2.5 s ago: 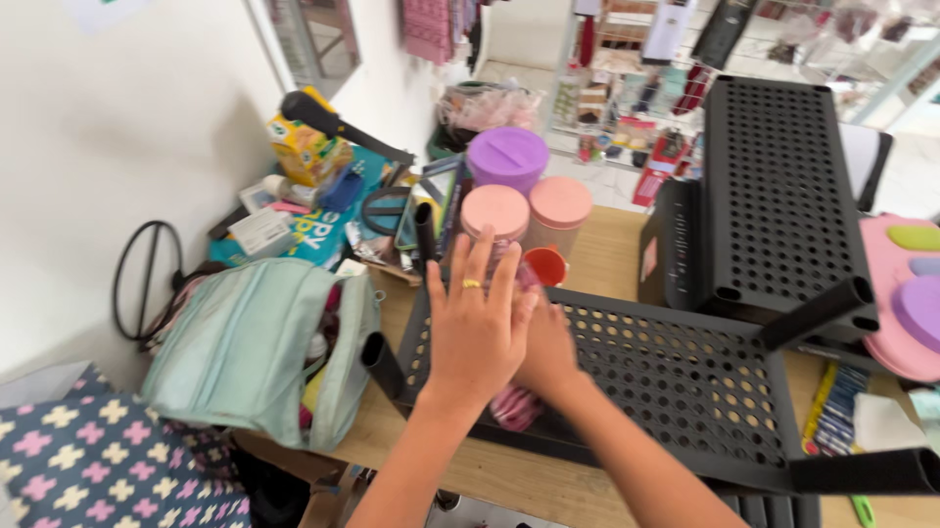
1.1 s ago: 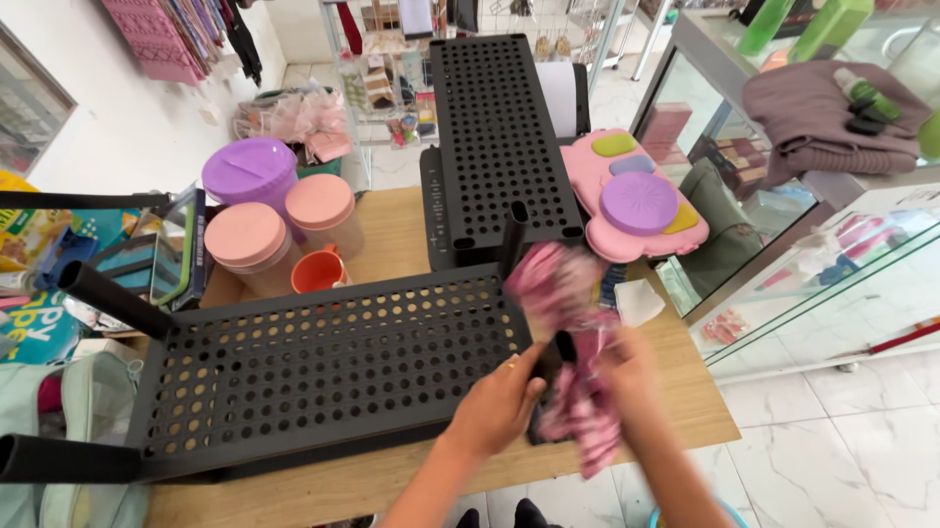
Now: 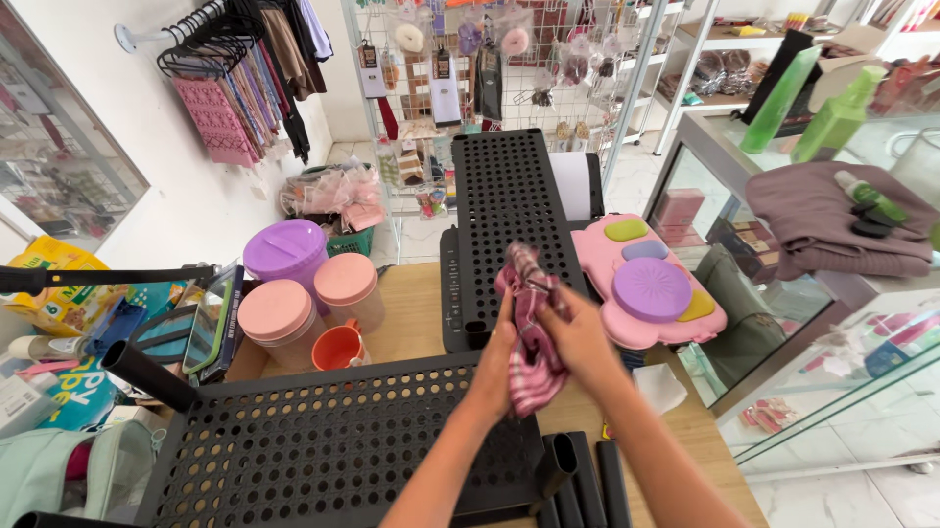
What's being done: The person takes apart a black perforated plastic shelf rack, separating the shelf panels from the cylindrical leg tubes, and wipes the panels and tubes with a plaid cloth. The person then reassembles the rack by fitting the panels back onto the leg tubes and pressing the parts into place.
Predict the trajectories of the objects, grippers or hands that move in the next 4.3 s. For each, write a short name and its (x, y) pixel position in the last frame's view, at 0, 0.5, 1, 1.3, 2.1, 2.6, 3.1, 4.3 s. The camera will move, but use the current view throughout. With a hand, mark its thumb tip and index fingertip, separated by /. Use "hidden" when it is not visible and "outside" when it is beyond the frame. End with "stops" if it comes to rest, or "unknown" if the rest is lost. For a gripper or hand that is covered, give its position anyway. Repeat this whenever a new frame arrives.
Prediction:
pink and maroon plaid cloth: (532, 334) (528, 388) (545, 366) (532, 419) (522, 396) (521, 416) (578, 415) (205, 473)
left hand: (506, 318)/(506, 284) (516, 350)/(509, 323) (514, 363)/(503, 327) (517, 366)/(506, 334) (500, 377)/(508, 344) (500, 371)/(507, 339) (484, 400)/(471, 367) (207, 430)/(205, 407)
right hand: (539, 308)/(532, 291) (537, 372)/(536, 358) (555, 343)/(561, 313) (535, 399)/(533, 388) (540, 407)/(507, 374) (532, 377)/(536, 358) (603, 369)/(602, 345) (244, 485)/(231, 450)

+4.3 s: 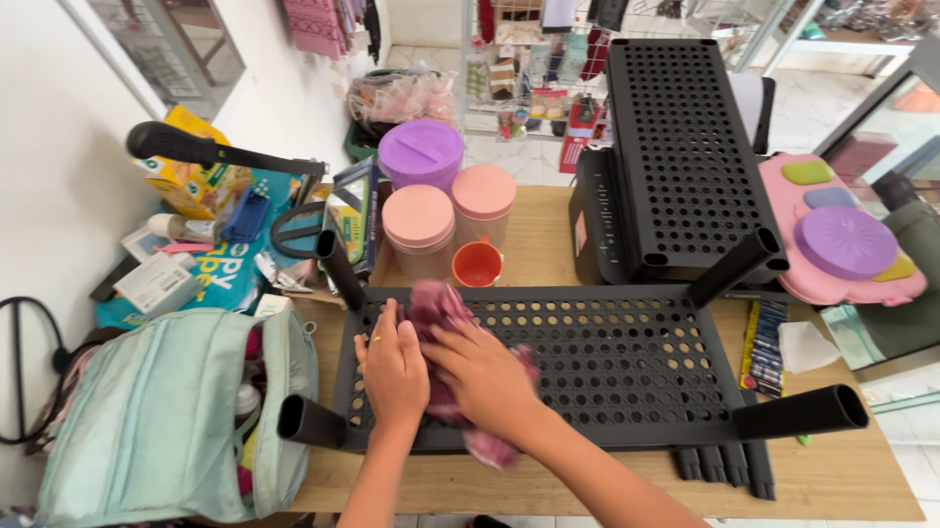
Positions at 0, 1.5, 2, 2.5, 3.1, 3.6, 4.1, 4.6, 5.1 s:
pink and maroon plaid cloth: (452, 367) (874, 511) (890, 463) (875, 452) (823, 457) (809, 441) stops
left hand: (407, 324)/(393, 301) (839, 322)/(807, 298) outside (814, 429)/(799, 415) (776, 433)/(778, 405) outside (699, 179)/(674, 184) (638, 215)/(626, 223) (640, 223)/(633, 225)
right hand: (447, 381)/(432, 346) (922, 510)/(874, 471) outside/(927, 421) (937, 433)/(938, 413) (844, 463)/(860, 423) outside (805, 229)/(798, 219) (757, 236)/(754, 235) (748, 238)/(755, 241)

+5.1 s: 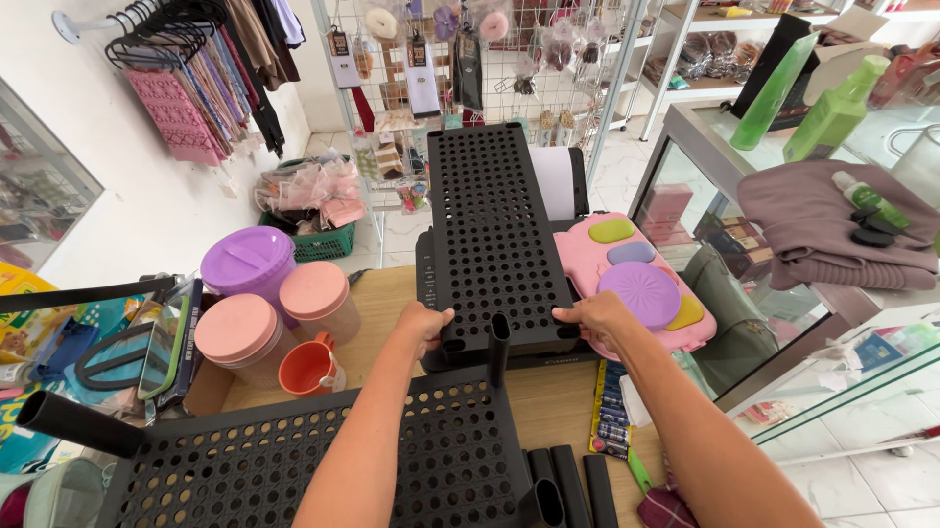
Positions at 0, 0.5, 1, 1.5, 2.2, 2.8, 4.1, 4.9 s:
pink and maroon plaid cloth: (665, 507) (665, 507) hidden hidden hidden hidden (710, 463) (505, 261)
black perforated shelf panel: (493, 232) (493, 229) (491, 225) (483, 224) (489, 219) (482, 134) (591, 245) (444, 192)
left hand: (452, 312)/(450, 313) (449, 308)/(451, 315) (445, 300)/(449, 292) (436, 294)/(441, 289) (441, 262)/(437, 259) (411, 212)/(416, 208) (545, 294)/(543, 268) (297, 279)/(376, 251)
right hand: (557, 312)/(566, 314) (557, 306)/(561, 310) (556, 297)/(549, 295) (544, 290)/(545, 269) (561, 290)/(551, 288) (571, 232)/(555, 220) (737, 466)/(709, 432) (522, 328)/(476, 249)

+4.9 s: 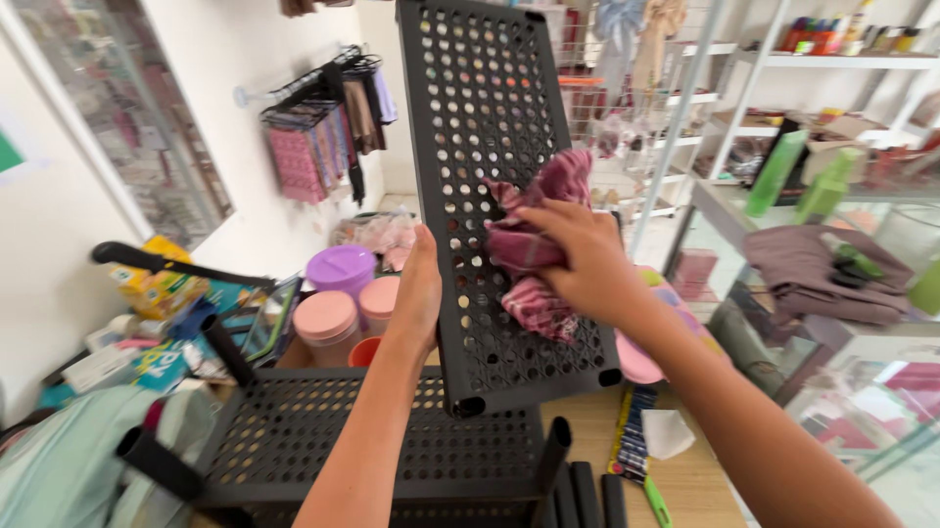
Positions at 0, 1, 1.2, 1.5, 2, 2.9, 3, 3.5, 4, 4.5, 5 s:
pink and maroon plaid cloth: (538, 246) (298, 118) (380, 62) (283, 118) (367, 299) (333, 308) (323, 318) (393, 245) (292, 232) (389, 210) (612, 289)
black perforated shelf panel: (502, 205) (344, 214) (331, 199) (319, 195) (278, 232) (233, 190) (222, 199) (240, 246) (262, 225) (256, 241) (429, 229)
left hand: (418, 226)/(459, 226) (306, 278)/(279, 223) (281, 276)/(265, 217) (241, 208)/(261, 183) (217, 252)/(231, 244) (311, 230)/(289, 212) (291, 241)/(280, 210) (212, 250)/(237, 242) (222, 253)/(246, 234) (206, 247)/(220, 227) (377, 214)/(389, 193)
right hand: (543, 266)/(521, 209) (311, 150)/(288, 104) (378, 54)/(385, 25) (297, 157)/(273, 118) (367, 302)/(382, 269) (355, 326)/(349, 284) (350, 324)/(337, 288) (416, 226)/(425, 217) (291, 246)/(278, 223) (414, 184)/(406, 167) (638, 254)/(645, 238)

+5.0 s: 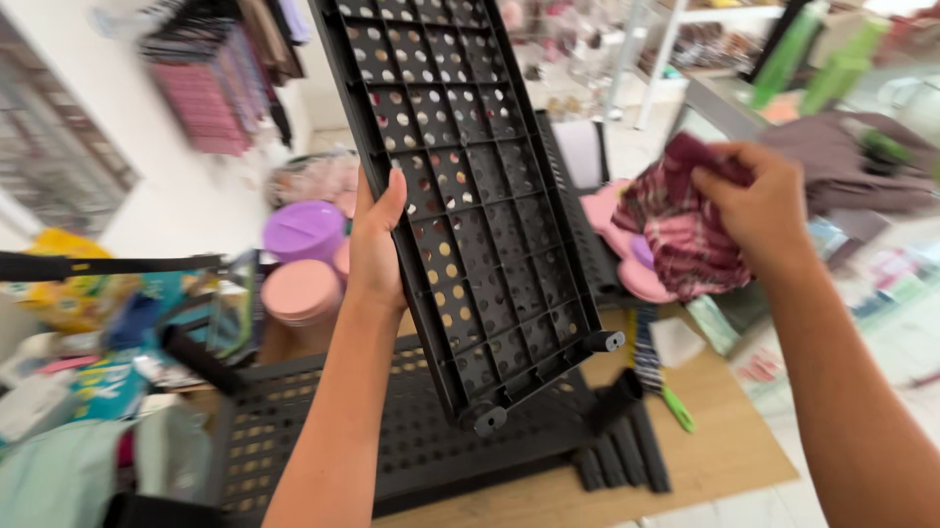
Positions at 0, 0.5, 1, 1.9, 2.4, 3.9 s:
pink and maroon plaid cloth: (684, 223) (690, 410) (668, 423) (668, 423) hidden hidden
black perforated shelf panel: (463, 183) (578, 207) (568, 194) (462, 154) (368, 194) (406, 334)
left hand: (396, 172)/(398, 141) (514, 173)/(508, 142) (520, 185)/(515, 163) (384, 152)/(369, 132) (56, 310)/outside (31, 513)/(77, 516)
right hand: (697, 176)/(703, 157) (677, 382)/(675, 366) (692, 331)/(703, 308) (629, 240)/(636, 220) (607, 189)/(576, 190) (557, 238)/(546, 254)

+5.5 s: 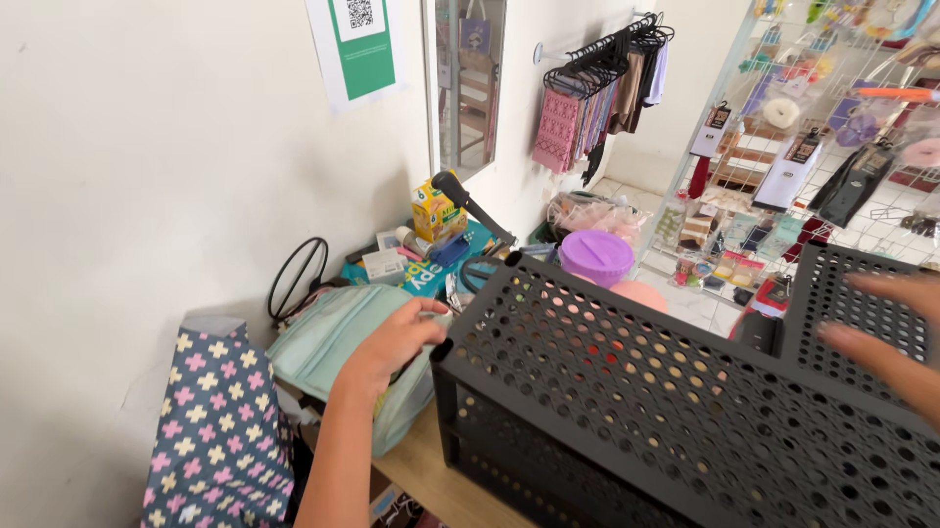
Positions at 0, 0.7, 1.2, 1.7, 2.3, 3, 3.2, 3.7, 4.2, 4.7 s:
black perforated shelf panel: (683, 396) (637, 382) (647, 399) (646, 400) (650, 398) (653, 396) (651, 392) (639, 378) (660, 396) (700, 420)
left hand: (439, 331)/(448, 313) (507, 277)/(514, 268) (510, 285)/(516, 272) (511, 286)/(515, 273) (516, 266)/(519, 269) (506, 279)/(511, 287) (480, 304)/(493, 308) (477, 303)/(476, 323) (481, 304)/(475, 305) (567, 338)/(542, 300)
right hand: (817, 328)/(848, 291) (523, 245)/(527, 268) (520, 253)/(521, 257) (522, 257)/(523, 266) (520, 263)/(523, 272) (519, 262)/(520, 260) (519, 261)/(516, 257) (502, 270)/(496, 260) (492, 296)/(513, 260) (641, 371)/(662, 322)

